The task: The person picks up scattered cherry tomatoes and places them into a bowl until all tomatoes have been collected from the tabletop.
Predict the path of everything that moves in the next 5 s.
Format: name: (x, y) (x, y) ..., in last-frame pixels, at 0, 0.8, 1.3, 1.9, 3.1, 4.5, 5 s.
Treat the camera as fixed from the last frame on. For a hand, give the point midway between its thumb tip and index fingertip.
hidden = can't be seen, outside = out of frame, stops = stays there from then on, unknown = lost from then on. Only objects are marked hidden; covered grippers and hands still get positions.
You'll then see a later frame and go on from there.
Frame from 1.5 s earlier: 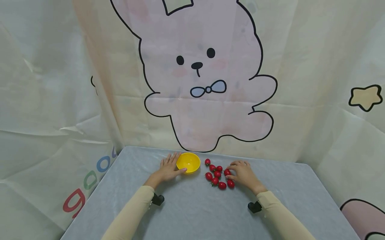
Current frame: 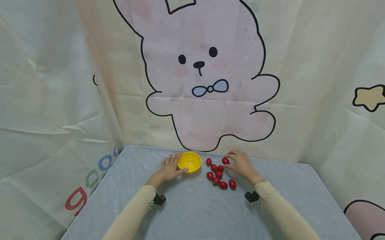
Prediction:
red cherry tomato: (226, 161) (212, 157) (203, 156) (198, 156) (191, 161) stops
right hand: (227, 163) (212, 158) (204, 158) (198, 158) (192, 163) stops

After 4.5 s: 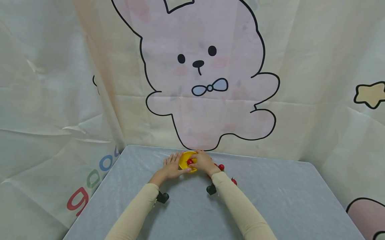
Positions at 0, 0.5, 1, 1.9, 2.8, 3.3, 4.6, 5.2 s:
right hand: (191, 163) (192, 164) (192, 164) (192, 156) (207, 157) (211, 159) (211, 163) (212, 163)

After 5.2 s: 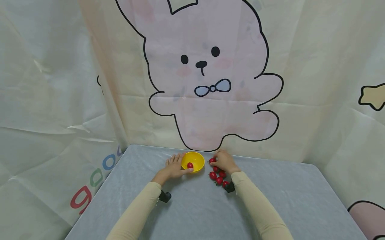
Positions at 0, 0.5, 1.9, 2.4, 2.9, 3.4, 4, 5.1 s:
red cherry tomato: (212, 161) (211, 158) (206, 153) (202, 154) (199, 157) (198, 160) stops
right hand: (215, 164) (213, 160) (207, 155) (203, 157) (200, 159) (199, 162) (199, 163) (197, 166)

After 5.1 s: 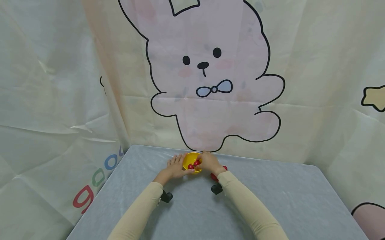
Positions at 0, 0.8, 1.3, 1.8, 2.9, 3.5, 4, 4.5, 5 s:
red cherry tomato: (224, 169) (224, 169) (224, 169) (224, 169) (225, 169) (232, 166) stops
right hand: (199, 166) (200, 161) (203, 156) (211, 158) (227, 166) (232, 168) (235, 167) stops

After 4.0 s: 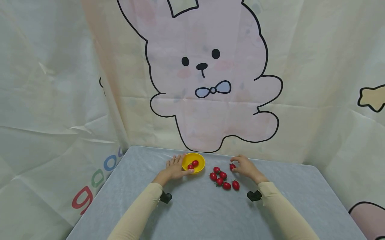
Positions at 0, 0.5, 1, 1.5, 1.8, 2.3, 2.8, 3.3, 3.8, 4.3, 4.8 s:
red cherry tomato: (232, 167) (232, 167) (232, 167) (232, 167) (232, 168) (232, 168) (231, 168) (231, 164) (228, 162) (223, 160) (215, 158)
right hand: (234, 167) (235, 168) (235, 169) (235, 169) (234, 169) (234, 170) (234, 170) (233, 166) (230, 164) (225, 162) (217, 160)

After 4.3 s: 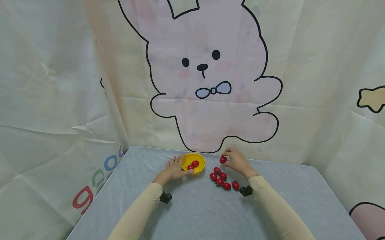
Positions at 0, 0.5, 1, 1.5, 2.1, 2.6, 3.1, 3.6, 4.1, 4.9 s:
red cherry tomato: (223, 160) (216, 158) (206, 158) (200, 160) (199, 162) (197, 163) (197, 163) (197, 164) (197, 168) (197, 168)
right hand: (225, 162) (217, 160) (208, 160) (201, 162) (199, 164) (198, 165) (197, 166) (197, 166) (197, 166) (198, 161)

